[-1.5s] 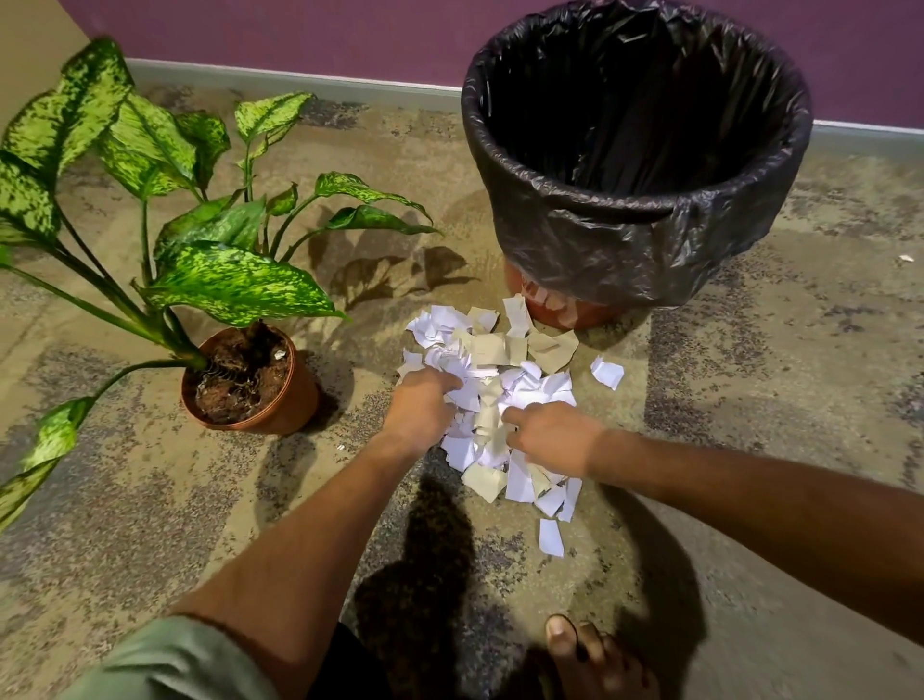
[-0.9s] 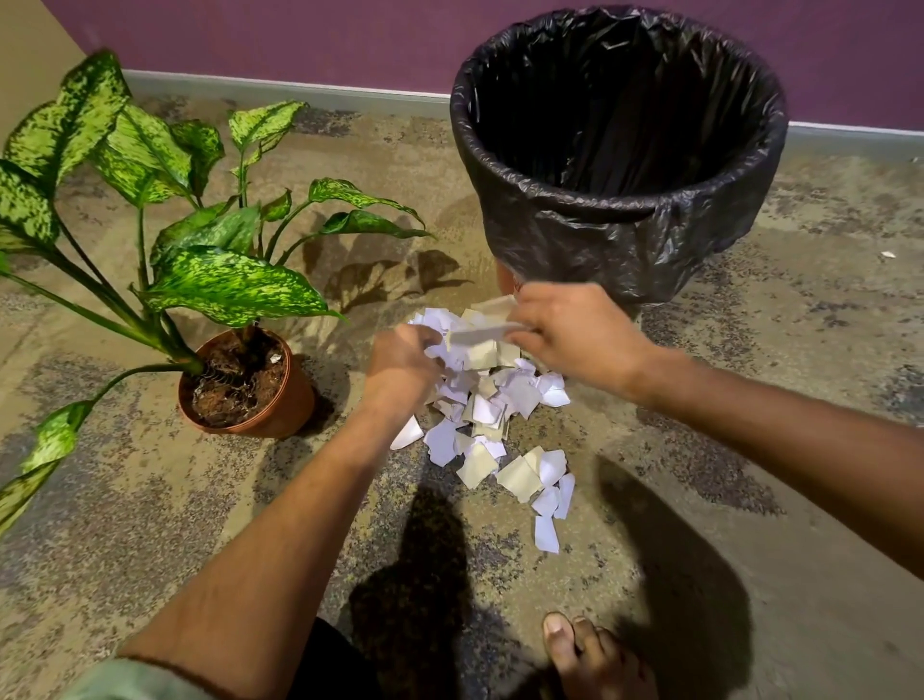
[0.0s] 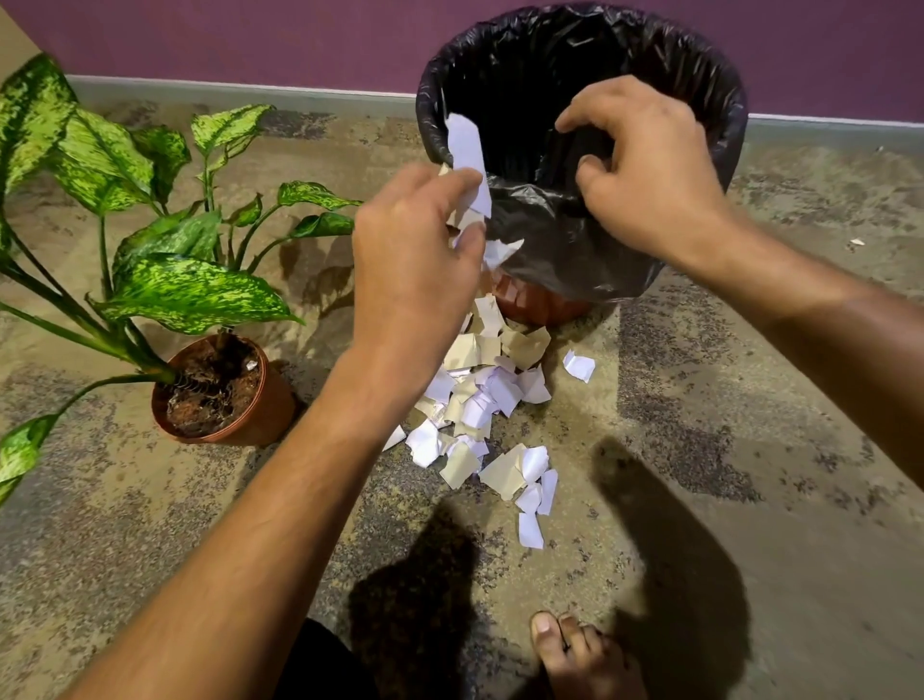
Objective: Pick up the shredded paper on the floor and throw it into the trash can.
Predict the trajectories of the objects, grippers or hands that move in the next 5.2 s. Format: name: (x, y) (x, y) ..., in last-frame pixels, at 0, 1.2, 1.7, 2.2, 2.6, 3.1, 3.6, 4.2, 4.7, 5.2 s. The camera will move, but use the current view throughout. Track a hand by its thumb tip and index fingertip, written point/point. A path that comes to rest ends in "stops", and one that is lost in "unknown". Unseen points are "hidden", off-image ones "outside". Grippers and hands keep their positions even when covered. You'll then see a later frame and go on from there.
pile of torn paper scraps: (479, 393) (479, 393) (479, 393) (479, 393) (479, 393) (479, 393) (479, 393) (479, 393) (479, 393) (426, 377)
handful of white and beige paper scraps: hidden (514, 482) (495, 474) (471, 454) (481, 424) (475, 247) (571, 134) hidden hidden hidden
handful of white and beige paper scraps: hidden (443, 451) (457, 457) (439, 445) (423, 420) (414, 291) (500, 144) hidden hidden hidden
left hand: (476, 217)/(469, 166) (429, 402)/(424, 377) (456, 483)/(456, 434) (438, 461)/(434, 442) (426, 427)/(425, 409) (431, 290)/(427, 266) (521, 136)/(514, 101) (541, 145)/(555, 107) (443, 410)/(421, 361) (447, 458)/(424, 376)
right hand: (592, 146)/(562, 108) (531, 524)/(490, 435) (525, 486)/(502, 473) (507, 448)/(451, 441) (498, 435)/(486, 438) (479, 199)/(469, 198) (557, 407)/(551, 385) (580, 601)/(576, 576) (512, 509)/(452, 408) (478, 462)/(430, 380)

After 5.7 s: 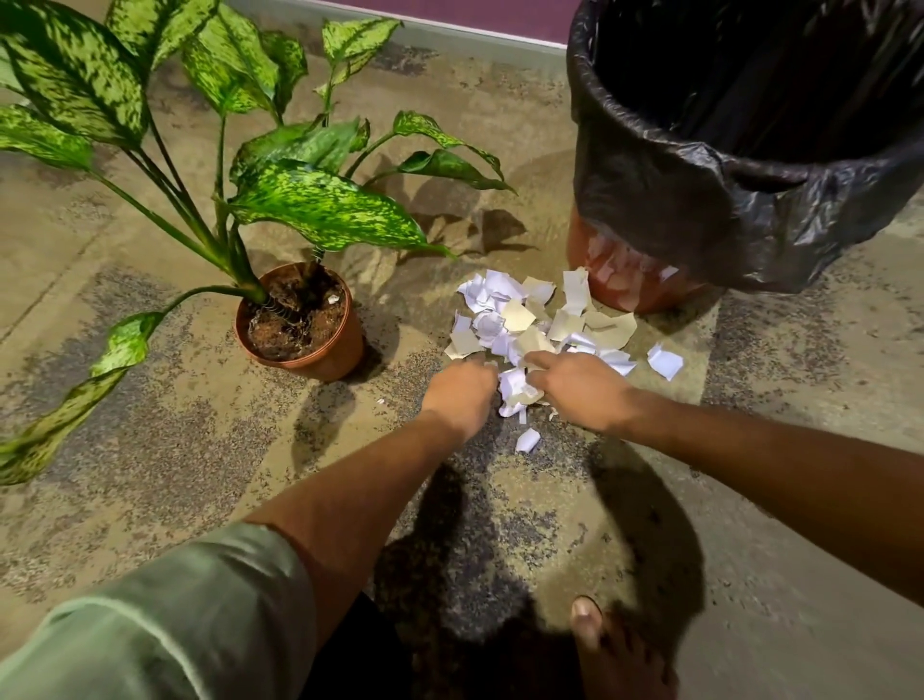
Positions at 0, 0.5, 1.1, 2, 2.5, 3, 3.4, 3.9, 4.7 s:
pile of torn paper scraps: (534, 329) (529, 316) (567, 317) (575, 308) stops
handful of white and beige paper scraps: (525, 381) (574, 373) (599, 412) (794, 41) hidden hidden hidden hidden hidden
handful of white paper scraps: hidden (478, 363) (560, 374) (571, 320) (731, 179) (759, 103) hidden hidden hidden
handful of white and beige paper scraps: hidden hidden hidden hidden hidden hidden hidden (599, 377) (625, 401)
left hand: (476, 390)/(486, 363) (499, 405)/(483, 314) (554, 399)/(573, 350) (558, 334)/(582, 322) (699, 220)/(720, 186) (782, 76)/(816, 49) (576, 329)/(581, 306) (530, 461)/(502, 359) (516, 393)/(539, 373)
right hand: (560, 389)/(536, 383) (579, 366)/(561, 335) (613, 406)/(599, 393) outside (845, 67)/(787, 35) outside/(879, 1) (673, 365)/(655, 336) (614, 443)/(604, 333) (659, 401)/(606, 397)

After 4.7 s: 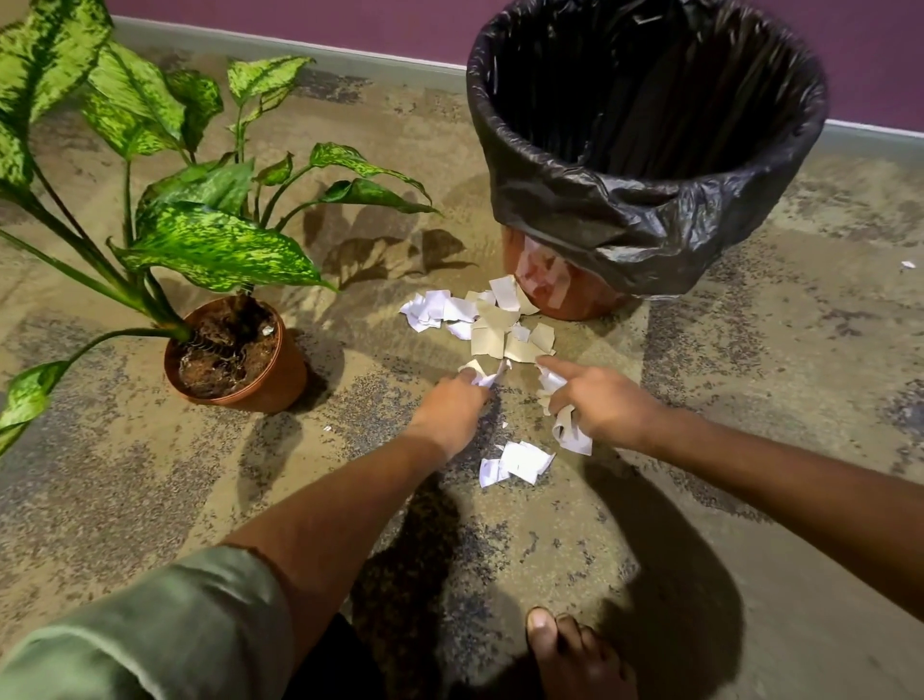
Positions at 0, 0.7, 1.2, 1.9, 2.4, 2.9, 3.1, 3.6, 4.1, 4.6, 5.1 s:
handful of white and beige paper scraps: (563, 407) (570, 248) (636, 96) hidden hidden hidden hidden hidden hidden hidden hidden
handful of white paper scraps: (479, 375) (461, 304) (494, 183) hidden hidden hidden hidden hidden hidden hidden hidden
handful of white and beige paper scraps: hidden (577, 430) (577, 430) (577, 430) (577, 430) (525, 449) (515, 442) (525, 404) (509, 405) (523, 122) (639, 116)
handful of white paper scraps: hidden hidden hidden hidden hidden (479, 400) (493, 413) (479, 432) (463, 412) (480, 363) (546, 291)
left hand: (461, 408)/(483, 386) (460, 327)/(466, 308) (494, 234)/(499, 212) (631, 82)/(637, 35) (505, 370)/(493, 328) (498, 460)/(483, 361) (488, 471)/(500, 384) (462, 422)/(478, 412) (438, 403)/(448, 409) (457, 359)/(467, 356) (508, 282)/(523, 282)
right hand: (593, 405)/(545, 405) (604, 229)/(569, 211) (658, 118)/(623, 59) (691, 130)/(655, 124) (599, 485)/(577, 386) (537, 495)/(502, 414) (544, 470)/(509, 443) (550, 402)/(531, 413) (527, 395)/(516, 398) (560, 112)/(539, 105) (654, 110)/(637, 79)

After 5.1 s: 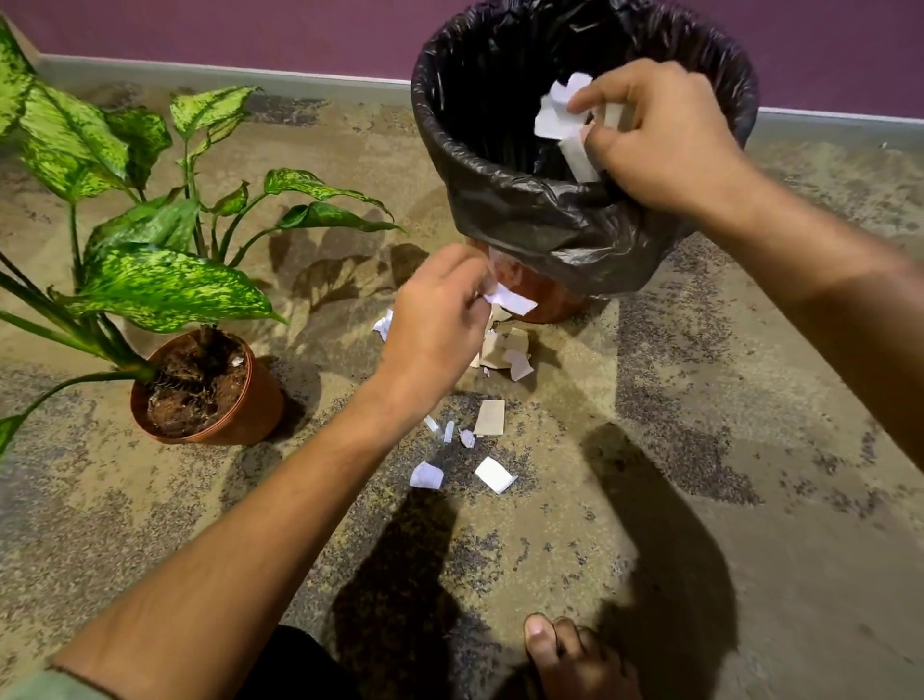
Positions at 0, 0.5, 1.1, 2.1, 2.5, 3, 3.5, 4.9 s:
handful of white paper scraps: (508, 299) (584, 119) hidden hidden hidden hidden hidden hidden
small bunch of white and beige paper scraps: (494, 473) (494, 473) (494, 473) (458, 454) (470, 454) (427, 345) (557, 55) hidden
small bunch of white paper scraps: (426, 475) (426, 475) (426, 475) (432, 457) (438, 449) (441, 429) (460, 308) hidden
left hand: (470, 293)/(484, 292) (558, 91)/(581, 73) (455, 305)/(481, 293) (425, 457)/(435, 426) (422, 455)/(446, 424) (433, 427)/(436, 421) (462, 306)/(455, 305) (403, 350)/(401, 314)
right hand: (592, 115)/(573, 87) (680, 76)/(633, 25) (497, 360)/(496, 346) (465, 454)/(461, 439) (481, 447)/(473, 440) (445, 316)/(432, 313) (550, 548)/(549, 501) (460, 321)/(448, 289)

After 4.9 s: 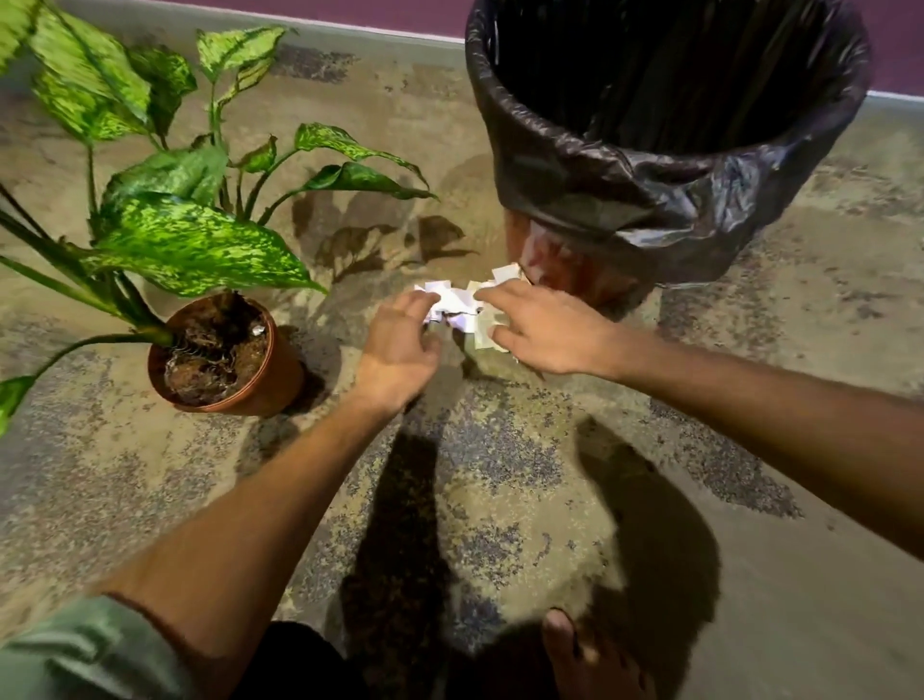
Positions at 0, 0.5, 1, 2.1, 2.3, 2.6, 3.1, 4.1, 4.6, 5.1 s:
pile of torn paper scraps: (474, 307) (471, 315) (480, 359) (529, 437) (523, 437) (537, 388) (540, 375) stops
handful of white and beige paper scraps: hidden hidden hidden hidden (527, 471) (499, 478) (507, 459) (498, 310) hidden hidden
handful of white and beige paper scraps: hidden hidden hidden (481, 435) (471, 433) (461, 436) (450, 425) (458, 306) (571, 95) (680, 41)
left hand: (432, 330)/(432, 292) (447, 352)/(422, 284) (474, 401)/(472, 335) (463, 451)/(493, 397) (441, 427)/(480, 404) (432, 424)/(462, 411) (416, 417)/(443, 395) (453, 299)/(468, 289) (508, 104)/(554, 68) outside
right hand: (495, 303)/(483, 268) (489, 355)/(462, 302) (513, 433)/(468, 391) (558, 403)/(524, 355) (515, 430)/(480, 361) (492, 486)/(464, 401) (509, 428)/(490, 426) (520, 280)/(496, 283) unknown

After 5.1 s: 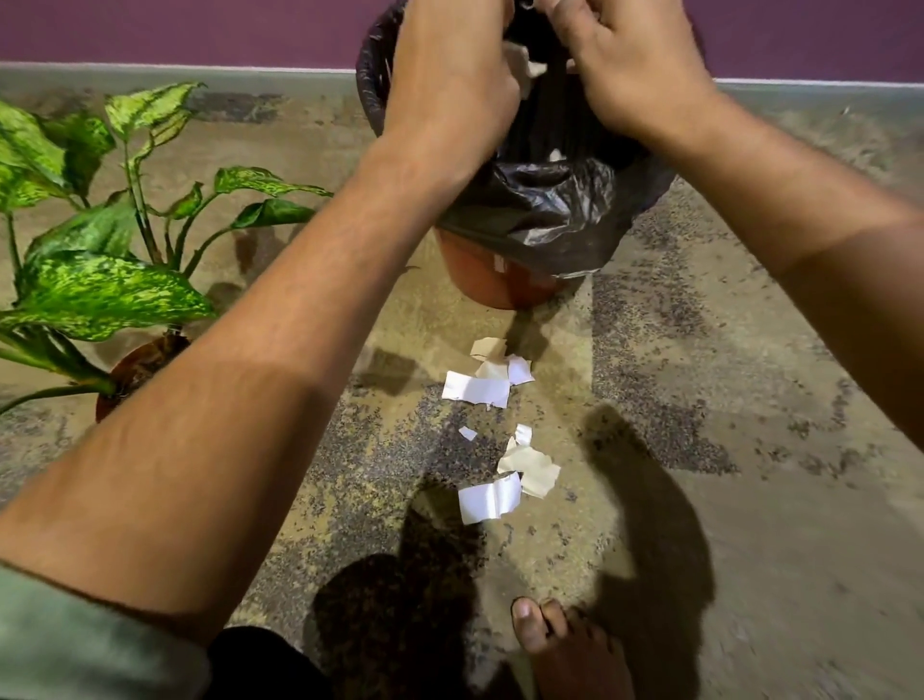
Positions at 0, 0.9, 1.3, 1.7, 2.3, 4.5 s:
beige paper scrap: (524, 462) (524, 462) (513, 454) (523, 421) (533, 422) hidden
white paper scrap: (489, 498) (489, 498) (498, 494) (484, 491) (466, 465) (479, 142)
left hand: (491, 28)/outside (488, 458)/(484, 412) (489, 499)/(479, 429) (455, 486)/(474, 462) (449, 470)/(463, 442) (432, 47)/(427, 96)
right hand: (527, 551)/(518, 568) (514, 416)/(480, 398) (527, 459)/(496, 438) (533, 414)/(519, 410) (548, 417)/(519, 406) (567, 500)/(561, 508)

